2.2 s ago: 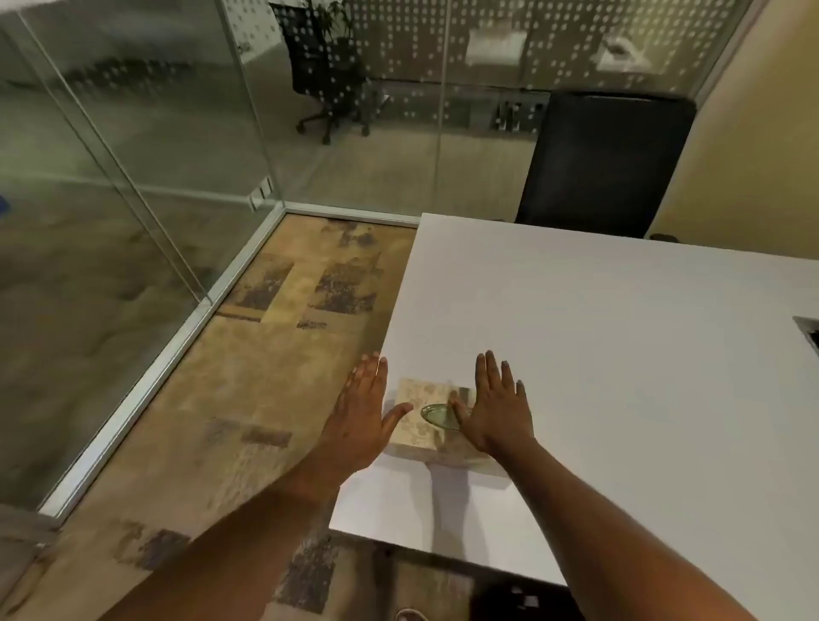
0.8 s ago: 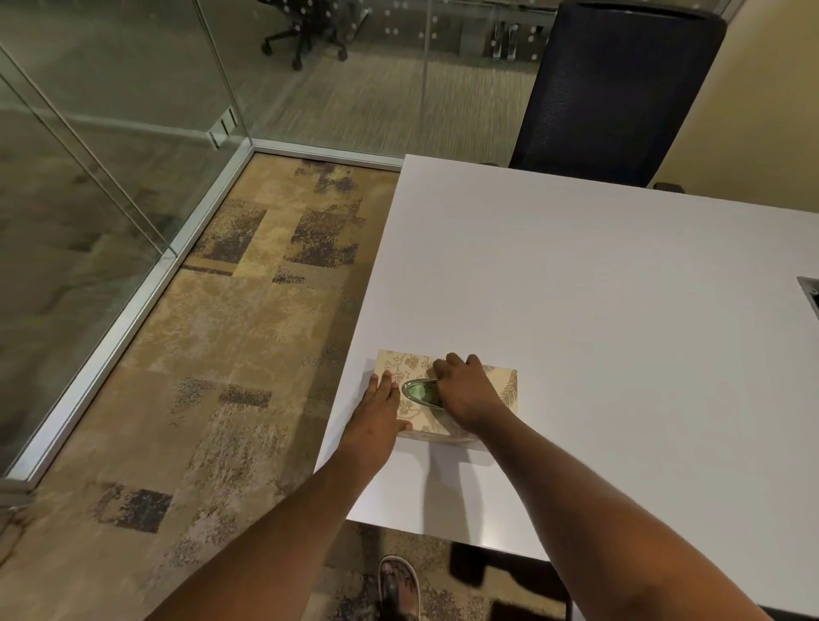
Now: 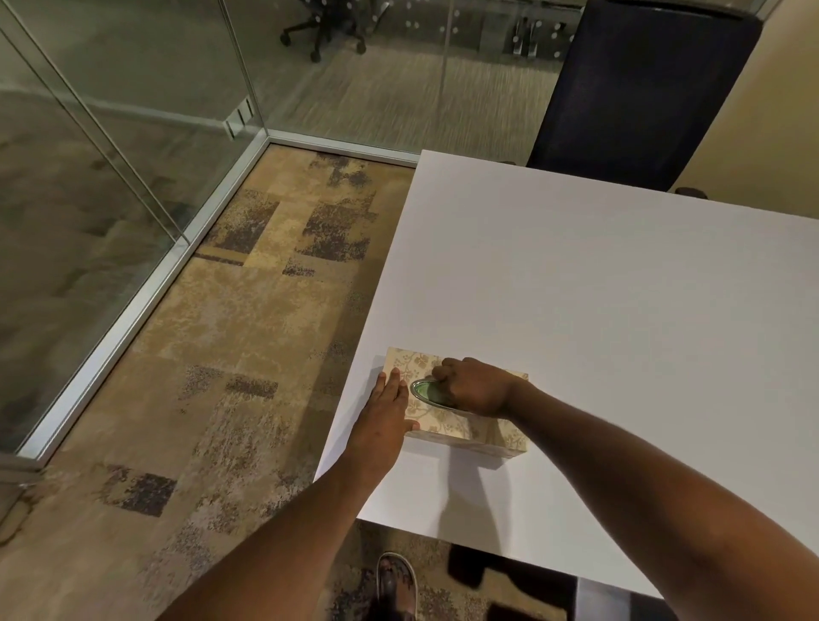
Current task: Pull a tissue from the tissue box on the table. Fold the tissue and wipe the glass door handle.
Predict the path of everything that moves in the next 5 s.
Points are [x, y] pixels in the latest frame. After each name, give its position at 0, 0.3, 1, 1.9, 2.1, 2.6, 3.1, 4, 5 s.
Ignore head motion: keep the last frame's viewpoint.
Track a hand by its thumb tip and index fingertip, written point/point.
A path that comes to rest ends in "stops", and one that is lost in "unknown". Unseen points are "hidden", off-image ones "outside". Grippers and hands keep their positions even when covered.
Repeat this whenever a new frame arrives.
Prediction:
white paper tissue: hidden [452, 391] [453, 335] [115, 351] outside outside outside outside outside
left hand: [416, 418]/[404, 373] [416, 418]/[404, 373] [446, 343]/[428, 318] [78, 367]/[43, 366] outside outside unknown
right hand: [443, 389]/[436, 381] [459, 375]/[460, 381] [467, 308]/[466, 315] [129, 344]/[125, 329] outside outside outside outside unknown

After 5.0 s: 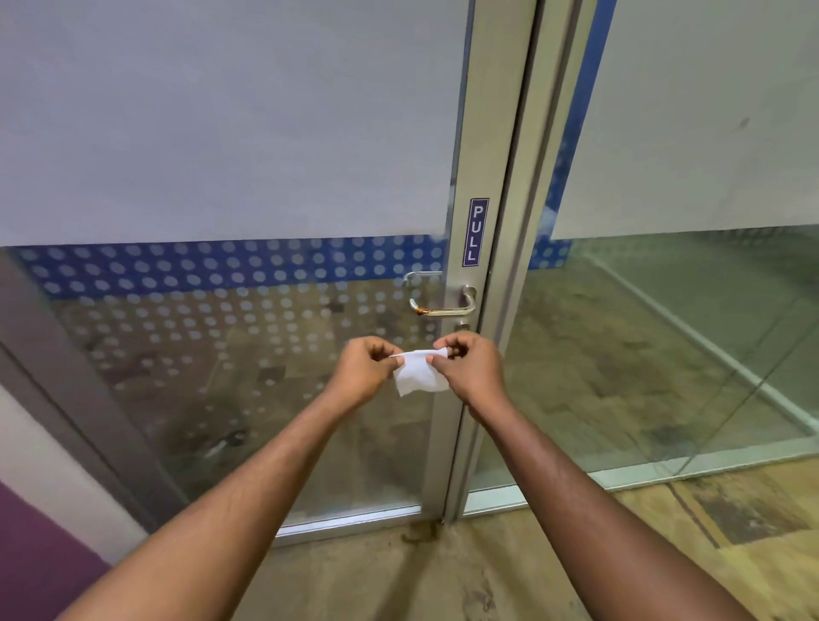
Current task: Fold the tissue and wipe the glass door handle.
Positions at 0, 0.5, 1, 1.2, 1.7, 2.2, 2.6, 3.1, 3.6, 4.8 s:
white paper tissue: [420, 371] [424, 348] [435, 303] [442, 296] [455, 291] [482, 279] [471, 290] [466, 307] [463, 307] hidden
left hand: [398, 359]/[400, 362] [407, 324]/[403, 324] [427, 306]/[428, 291] [429, 297]/[429, 282] [444, 277]/[450, 281] [407, 240]/[390, 213] [389, 258]/[372, 220] [375, 254]/[373, 222] [376, 256]/[372, 223] [386, 263]/[373, 223]
right hand: [429, 358]/[433, 349] [440, 324]/[441, 319] [436, 304]/[441, 288] [445, 304]/[446, 286] [454, 288]/[449, 276] [491, 279]/[485, 280] [477, 298]/[469, 295] [478, 319]/[464, 304] [474, 318]/[464, 302] [410, 319]/[410, 319]

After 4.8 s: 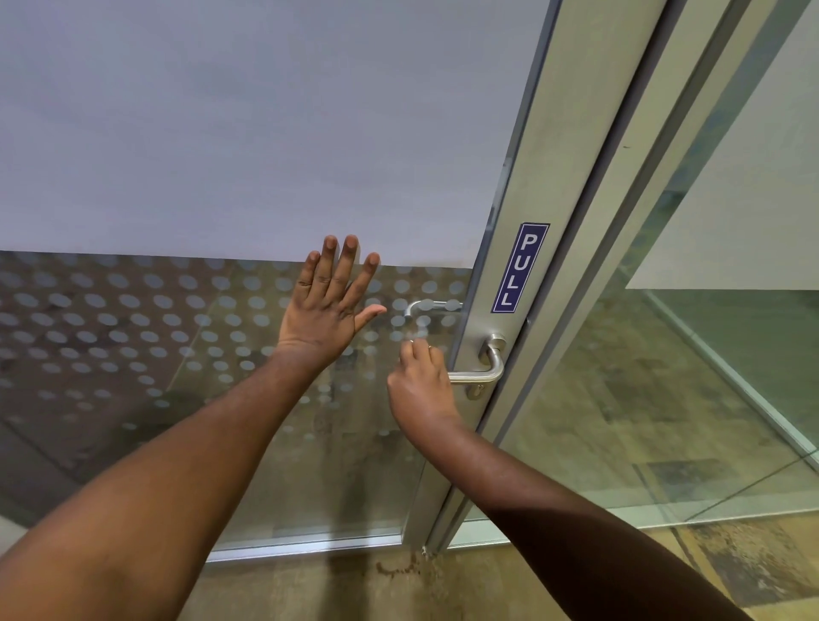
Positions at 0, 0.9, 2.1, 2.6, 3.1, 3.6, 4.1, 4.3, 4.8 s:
white paper tissue: hidden [428, 363] [500, 359] [499, 363] [493, 380] [513, 366] [510, 374] [495, 382] [472, 380]
right hand: [410, 387]/[409, 384] [439, 383]/[427, 366] [525, 373]/[500, 345] [509, 375]/[496, 353] [504, 386]/[495, 362] [526, 368]/[516, 350] [523, 378]/[512, 359] [506, 390]/[498, 369] [484, 389]/[479, 371]

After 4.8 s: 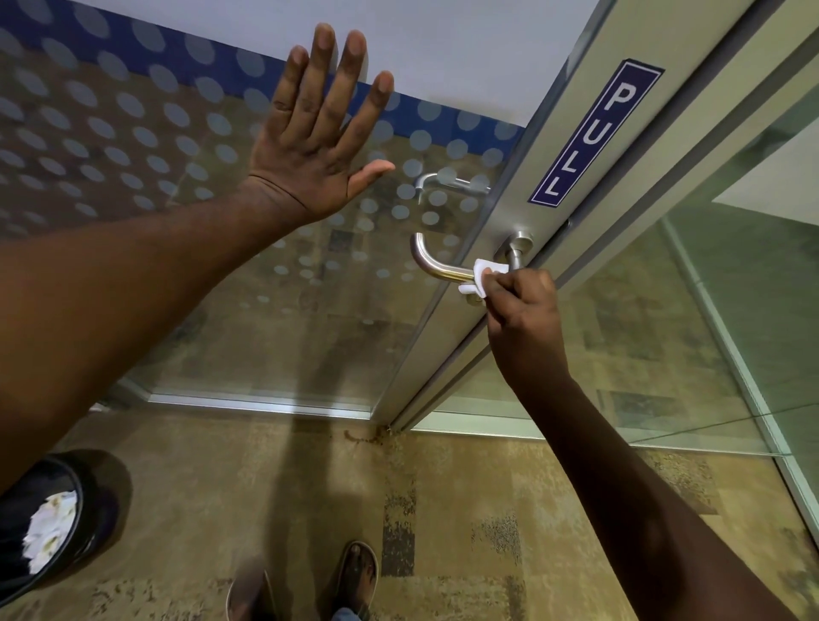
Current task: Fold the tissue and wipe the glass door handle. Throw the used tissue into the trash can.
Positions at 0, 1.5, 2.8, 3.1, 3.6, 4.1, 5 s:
white paper tissue: [482, 278] [395, 280] [430, 215] [410, 231] [223, 243] outside outside
left hand: [395, 152]/[379, 61] [390, 166]/[382, 82] [402, 213]/[405, 213] [401, 214]/[408, 242] [195, 234]/[211, 240] outside outside
right hand: [494, 291]/[493, 268] [414, 299]/[404, 287] [447, 214]/[456, 207] [421, 215]/[434, 220] [232, 232]/[236, 233] outside outside

